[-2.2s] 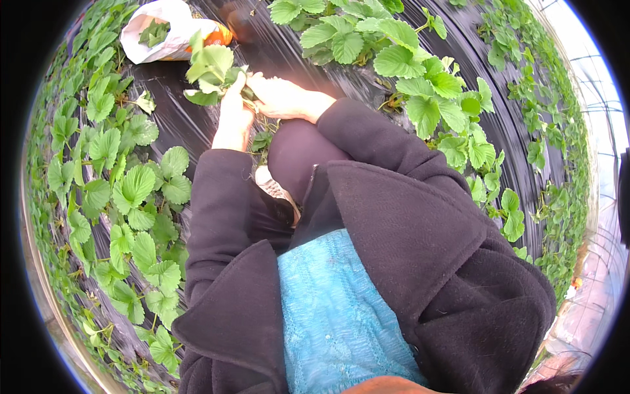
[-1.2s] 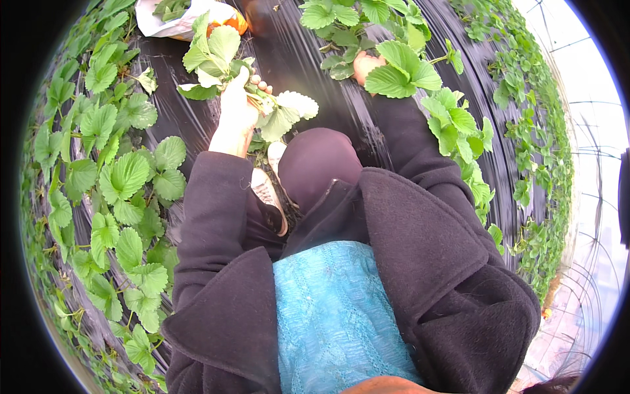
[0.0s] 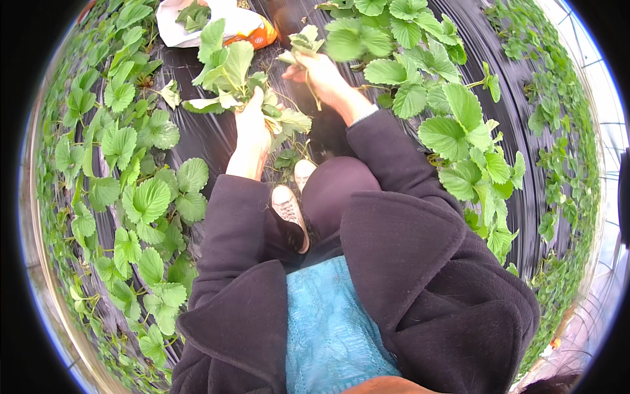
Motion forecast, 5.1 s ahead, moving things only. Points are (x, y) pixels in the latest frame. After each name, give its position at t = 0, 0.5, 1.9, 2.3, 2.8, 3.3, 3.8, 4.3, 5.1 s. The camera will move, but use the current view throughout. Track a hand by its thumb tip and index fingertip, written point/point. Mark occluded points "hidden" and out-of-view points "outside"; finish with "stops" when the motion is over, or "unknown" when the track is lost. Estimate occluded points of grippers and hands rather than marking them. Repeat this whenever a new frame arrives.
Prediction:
bunch of strawberry leaves: (239, 85) (267, 74) (264, 76) (262, 81) (255, 85) stops
small strawberry leaf sprig: (303, 44) (293, 60) hidden hidden hidden hidden hidden hidden hidden
left hand: (262, 89)/(264, 83) (293, 84)/(294, 83) (289, 83)/(286, 73) (295, 84)/(296, 80) (284, 83)/(285, 83) (285, 82)/(287, 83) (289, 84)/(291, 84) stops
right hand: (296, 56)/(289, 61) (354, 52)/(353, 44) (302, 63)/(297, 69) (294, 55)/(289, 68) (378, 31)/(380, 33) (380, 35)/(389, 30) (359, 39)/(362, 38) (364, 24)/(363, 25) (352, 25)/(354, 12)

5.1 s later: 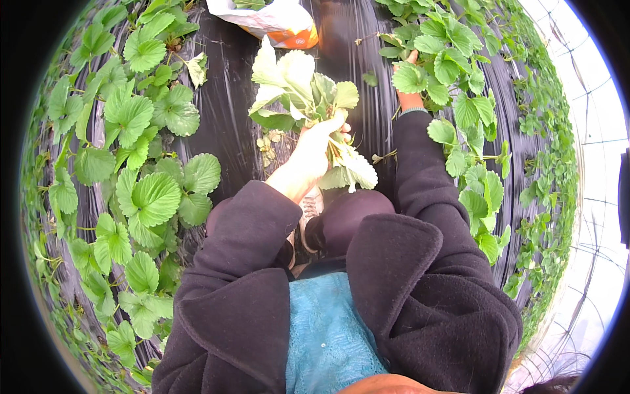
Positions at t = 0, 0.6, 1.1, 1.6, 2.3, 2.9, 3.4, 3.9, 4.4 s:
bunch of strawberry leaves: (305, 102) (306, 101) (305, 100) (270, 99) stops
small strawberry leaf sprig: (396, 45) (384, 63) (379, 70) (319, 83) (317, 88) hidden hidden hidden hidden
thin stem with dried tip: (376, 35) (376, 35) (376, 35) (376, 35) (376, 35) (376, 35) (376, 35) (389, 32) (387, 23)
left hand: (340, 114)/(343, 119) (340, 112)/(344, 120) (338, 113)/(343, 117) (312, 94)/(317, 90) (301, 97)/(303, 95) stops
right hand: (401, 64)/(408, 52) (394, 63)/(391, 56) (386, 76)/(390, 71) (313, 122)/(305, 90) (431, 45)/(436, 48) (412, 45)/(415, 50) (421, 40)/(427, 38) (416, 45)/(419, 43) (426, 41)/(427, 38)

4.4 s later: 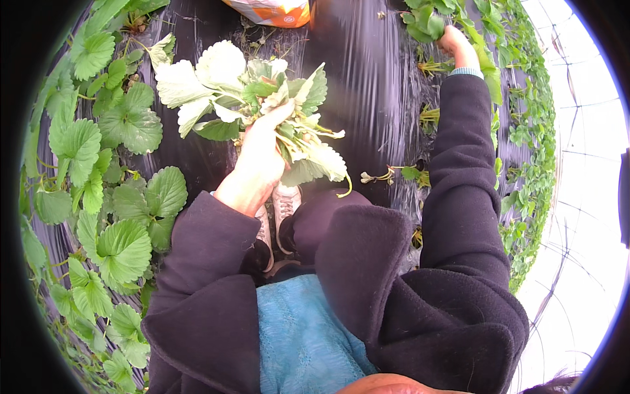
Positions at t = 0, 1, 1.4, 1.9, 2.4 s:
bunch of strawberry leaves: (250, 102) (234, 93) hidden outside outside
thin stem with dried tip: (398, 13) hidden hidden (302, 110) (302, 110)
left hand: (290, 103)/(290, 99) (282, 93)/(282, 82) unknown
right hand: (435, 39)/(436, 35) (291, 102)/(290, 86) (316, 107)/(311, 76) (397, 71)/(395, 64) (427, 71)/(432, 69)

